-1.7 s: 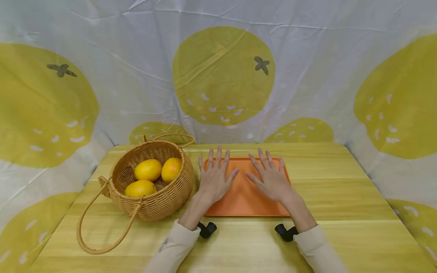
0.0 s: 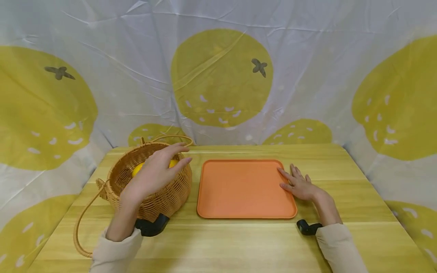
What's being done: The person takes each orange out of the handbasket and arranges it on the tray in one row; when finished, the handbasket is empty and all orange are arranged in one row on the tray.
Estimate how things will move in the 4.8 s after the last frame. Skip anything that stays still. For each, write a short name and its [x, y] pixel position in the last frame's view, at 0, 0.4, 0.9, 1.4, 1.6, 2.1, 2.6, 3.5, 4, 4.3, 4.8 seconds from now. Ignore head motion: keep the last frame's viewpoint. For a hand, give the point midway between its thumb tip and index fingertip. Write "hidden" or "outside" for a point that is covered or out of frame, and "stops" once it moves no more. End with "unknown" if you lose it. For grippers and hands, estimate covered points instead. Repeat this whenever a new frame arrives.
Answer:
yellow-orange orange: [171, 166] [171, 166] [171, 166] [169, 172] [168, 172] [167, 174] [166, 175] [165, 176] [165, 177] stops
left hand: [186, 154] [161, 152] [159, 160] [166, 165] [166, 167] [165, 170] [165, 171] [164, 173] stops

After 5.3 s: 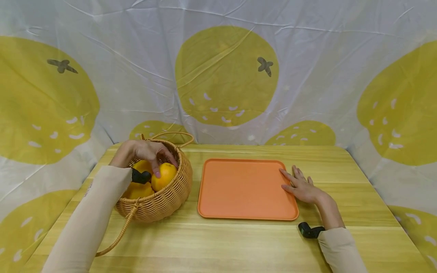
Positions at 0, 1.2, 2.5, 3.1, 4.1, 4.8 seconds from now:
yellow-orange orange: [164, 177] [178, 145] [216, 171] [217, 167] [216, 162] [216, 161]
left hand: [165, 172] [173, 142] [217, 167] [217, 158] [213, 156] [214, 154]

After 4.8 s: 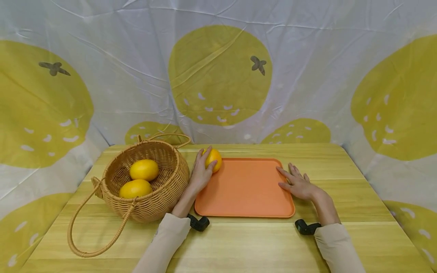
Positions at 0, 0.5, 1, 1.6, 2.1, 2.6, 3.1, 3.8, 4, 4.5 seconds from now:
left hand: [210, 153] [210, 153] [210, 153] [211, 146] [167, 119] [152, 148] [145, 167] [151, 168] stops

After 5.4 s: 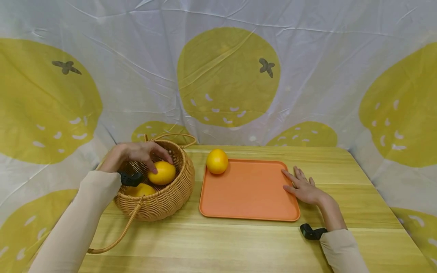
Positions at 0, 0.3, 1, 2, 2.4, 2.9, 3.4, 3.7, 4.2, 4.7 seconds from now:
yellow-orange orange: [161, 173] [161, 174] [159, 172] [162, 145] [187, 136] [231, 150] [247, 163] [243, 163] [242, 165] [237, 162]
left hand: [160, 169] [159, 171] [160, 169] [158, 141] [186, 131] [230, 147] [247, 160] [244, 162] [240, 163] [234, 159]

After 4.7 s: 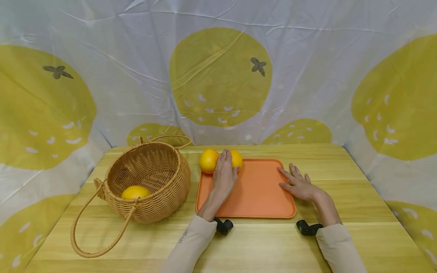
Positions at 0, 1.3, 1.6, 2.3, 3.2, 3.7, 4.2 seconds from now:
left hand: [230, 158] [231, 157] [230, 157] [229, 157] [228, 145] [205, 93] [186, 104]

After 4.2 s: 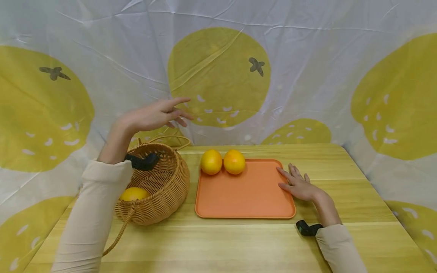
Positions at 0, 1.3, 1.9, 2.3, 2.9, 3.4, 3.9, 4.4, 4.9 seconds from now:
left hand: [184, 105] [148, 171] [141, 185] [138, 192] [142, 191] [141, 194] [142, 194] [142, 193] [145, 186]

